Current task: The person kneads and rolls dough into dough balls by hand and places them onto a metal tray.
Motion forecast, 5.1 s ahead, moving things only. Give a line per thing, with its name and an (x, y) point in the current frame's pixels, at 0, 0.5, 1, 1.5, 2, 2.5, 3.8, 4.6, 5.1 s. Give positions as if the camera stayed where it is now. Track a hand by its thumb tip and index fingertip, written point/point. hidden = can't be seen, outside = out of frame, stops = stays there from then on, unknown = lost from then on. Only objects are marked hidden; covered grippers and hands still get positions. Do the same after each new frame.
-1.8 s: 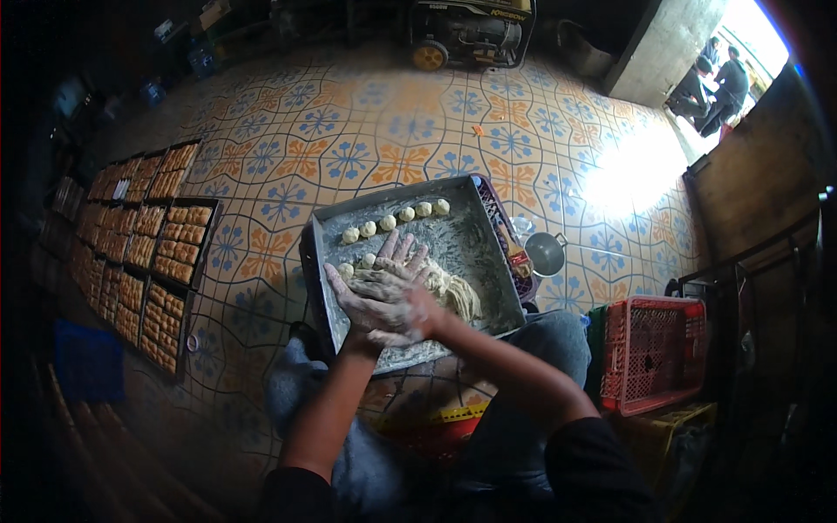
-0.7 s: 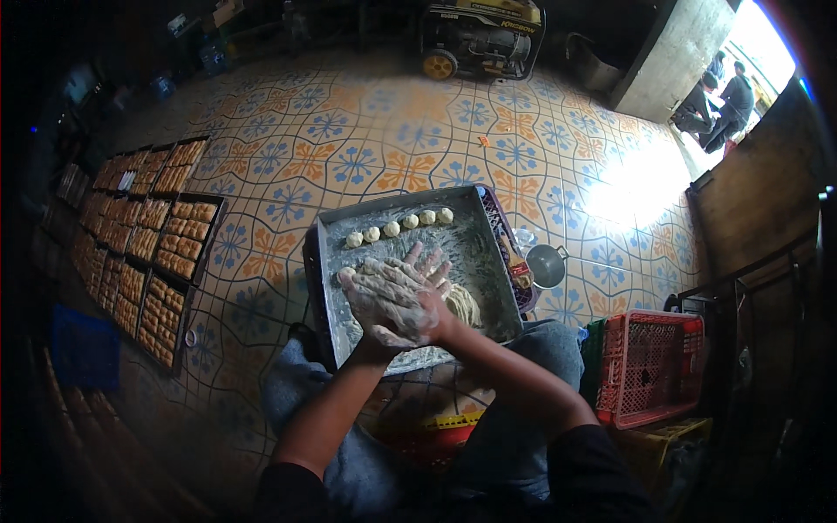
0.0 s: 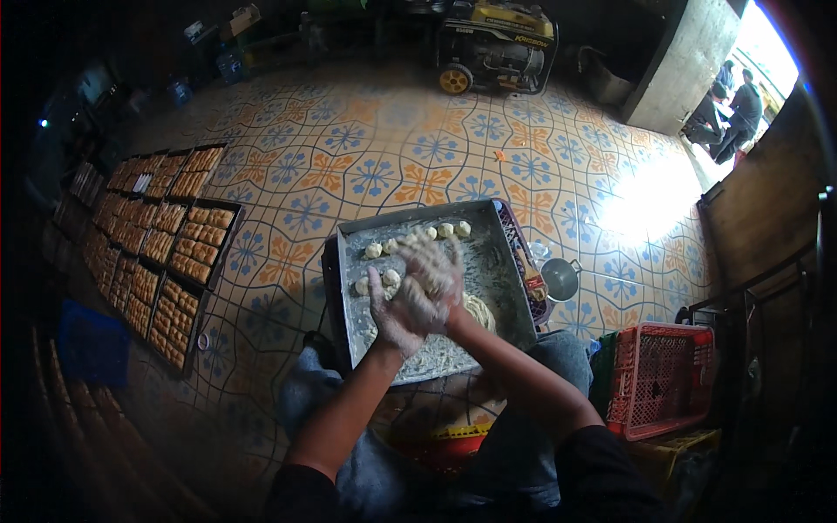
small piece of dough: hidden hidden (421, 282) (432, 284) (437, 277) (442, 280) (420, 296) (413, 294) (410, 293)
left hand: (366, 274)/(427, 255) (382, 275)/(448, 260) (382, 274)/(402, 223) (363, 275)/(419, 232) (392, 261)/(422, 229) (409, 256)/(432, 236) (370, 273)/(431, 254) (409, 290)/(436, 287) (418, 284)/(420, 279)
right hand: (409, 279)/(407, 245) (430, 261)/(442, 214) (455, 279)/(421, 250) (450, 280)/(429, 232) (459, 258)/(453, 226) (469, 255)/(463, 235) (410, 301)/(410, 253) (413, 308)/(409, 269) (463, 250)/(465, 242)

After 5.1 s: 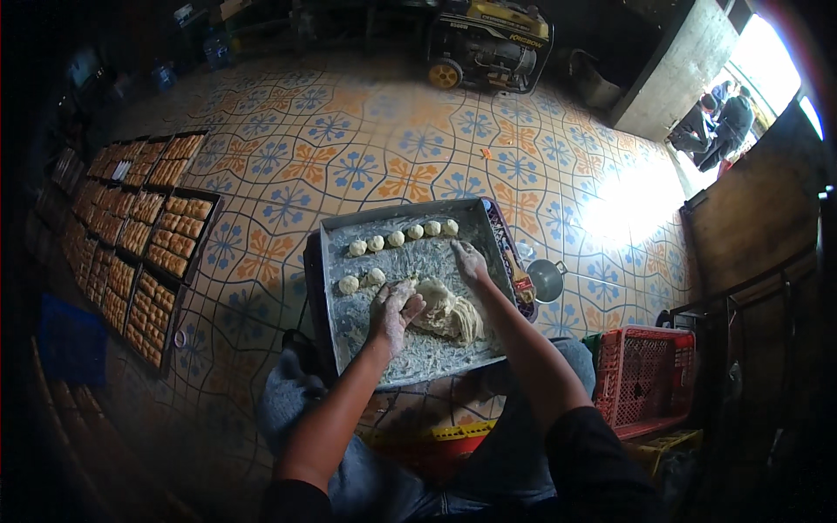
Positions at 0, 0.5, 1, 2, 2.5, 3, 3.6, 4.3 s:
small piece of dough: (400, 294) (353, 278) (342, 288) (343, 288) (376, 292) (414, 280) (430, 272) hidden
left hand: (409, 286)/(411, 280) (339, 265)/(358, 269) (329, 270)/(347, 273) (324, 272)/(345, 275) (361, 273)/(381, 270) (396, 263)/(414, 262) (416, 261)/(428, 254) (429, 269)/(436, 249)
right hand: (453, 249)/(454, 241) (427, 261)/(429, 259) (420, 273)/(424, 277) (410, 269)/(411, 276) (403, 271)/(400, 234) (405, 285)/(403, 237) (421, 280)/(411, 230) (457, 234)/(424, 222)

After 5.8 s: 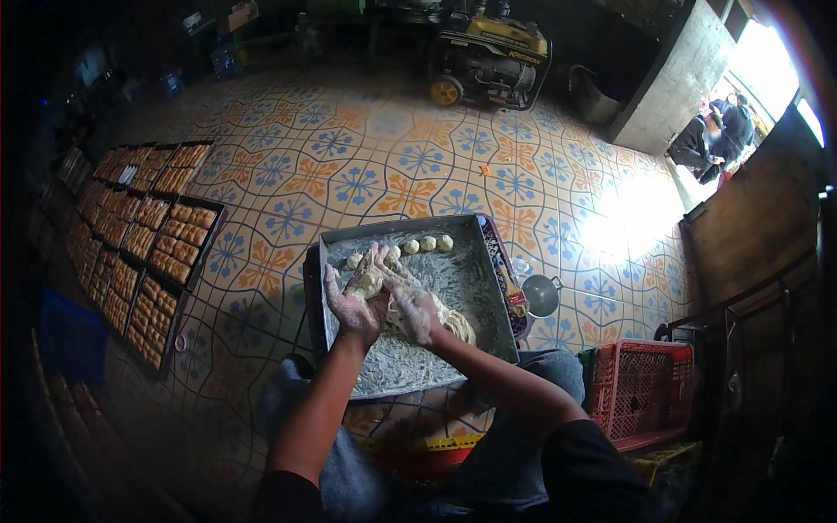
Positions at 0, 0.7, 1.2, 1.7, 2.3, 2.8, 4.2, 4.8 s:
small piece of dough: (370, 282) (380, 299) hidden hidden hidden hidden (419, 303) (420, 304)
left hand: (324, 264)/(378, 246) (320, 268)/(388, 239) (358, 276)/(402, 254) (376, 286)/(399, 263) (404, 293)/(427, 285) (374, 288)/(422, 276) (386, 292)/(416, 290) (393, 291)/(428, 291)
right hand: (393, 289)/(382, 272) (399, 285)/(383, 244) (358, 278)/(367, 255) (374, 305)/(369, 272) (408, 292)/(402, 278) (394, 305)/(402, 278) (447, 275)/(450, 263) (444, 281)/(440, 270)

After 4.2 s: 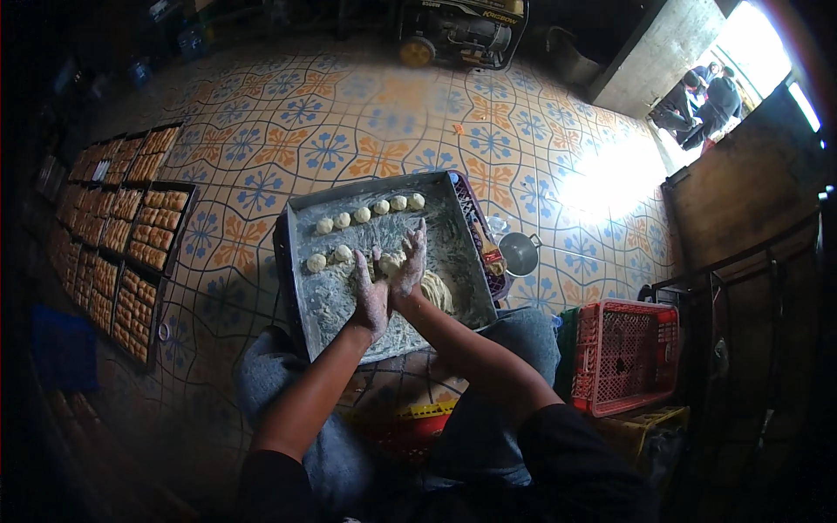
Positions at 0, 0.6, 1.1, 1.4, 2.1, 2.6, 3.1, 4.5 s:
small piece of dough: (390, 264) (391, 265) (401, 267) (373, 273) (381, 267) (387, 262) (397, 264) (391, 252)
left hand: (355, 255)/(387, 251) (361, 253)/(400, 252) (345, 254)/(382, 242) (329, 247)/(378, 233) (361, 246)/(382, 237) (379, 245)/(387, 232) (419, 270)/(409, 248) (416, 278)/(374, 215)
right hand: (417, 234)/(422, 222) (415, 239)/(411, 230) (430, 230)/(416, 217) (375, 227)/(375, 209) (353, 259)/(367, 205) (400, 220)/(409, 198) (442, 207)/(435, 197) (444, 220)/(394, 201)

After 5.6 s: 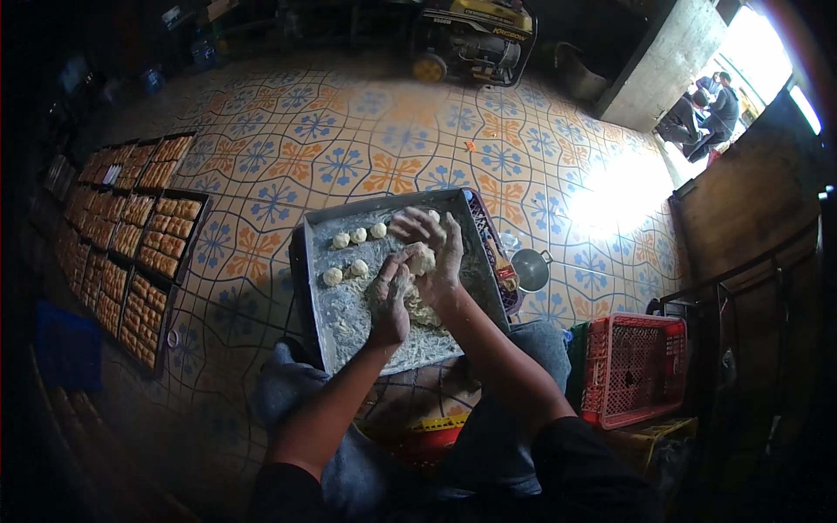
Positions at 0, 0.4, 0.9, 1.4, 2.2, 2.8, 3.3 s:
small piece of dough: (420, 259) (410, 254) (407, 284) hidden hidden hidden hidden
left hand: (391, 264)/(406, 247) (420, 266)/(375, 211) (401, 277)/(410, 236) (323, 252)/(389, 224) (327, 252)/(394, 246) (377, 262)/(411, 262) (415, 275)/(416, 261)
right hand: (443, 219)/(404, 215) (447, 235)/(399, 230) (427, 249)/(385, 249) (394, 283)/(372, 256) (370, 295)/(364, 270) (394, 284)/(397, 233) (440, 234)/(435, 206)

